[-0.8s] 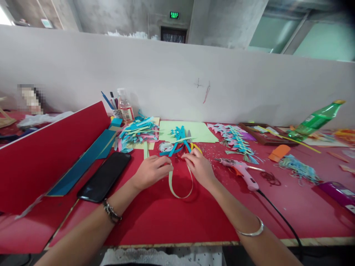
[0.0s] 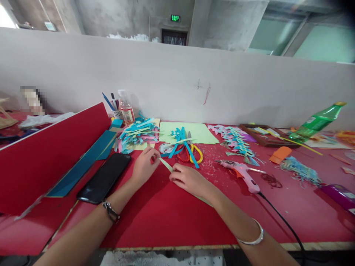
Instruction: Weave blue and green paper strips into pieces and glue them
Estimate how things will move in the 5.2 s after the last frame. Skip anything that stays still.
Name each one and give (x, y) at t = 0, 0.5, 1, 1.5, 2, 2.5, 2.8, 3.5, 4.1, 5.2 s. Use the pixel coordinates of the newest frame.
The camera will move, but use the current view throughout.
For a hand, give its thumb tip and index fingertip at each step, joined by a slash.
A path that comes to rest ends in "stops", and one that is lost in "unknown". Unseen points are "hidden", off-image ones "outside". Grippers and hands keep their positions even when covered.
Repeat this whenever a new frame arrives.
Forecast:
long light green paper strip: (171, 169) (186, 188) (178, 168) (177, 161) (174, 168) (175, 171) (174, 171) (177, 172) (176, 169) (175, 159)
left hand: (157, 158)/(159, 159) (160, 165)/(165, 164) (171, 166)/(171, 174) (169, 165)/(167, 170) (171, 167)/(170, 172) (170, 167)/(169, 172) (170, 169)/(169, 175) (172, 171)/(171, 174) (172, 168)/(171, 172) (164, 157)/(162, 160)
right hand: (174, 180)/(169, 183) (182, 163)/(181, 156) (190, 155)/(192, 151) (187, 159)/(186, 151) (177, 171)/(179, 174) (176, 174)/(178, 172) (179, 171)/(179, 176) (177, 172)/(180, 171) (176, 170)/(176, 172) (184, 160)/(186, 165)

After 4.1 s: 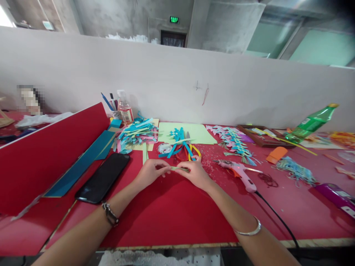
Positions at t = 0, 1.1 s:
long light green paper strip: (174, 168) (174, 159)
left hand: (171, 167)/(170, 172) (162, 157)/(161, 160)
right hand: (175, 170)/(175, 172) (183, 160)/(184, 165)

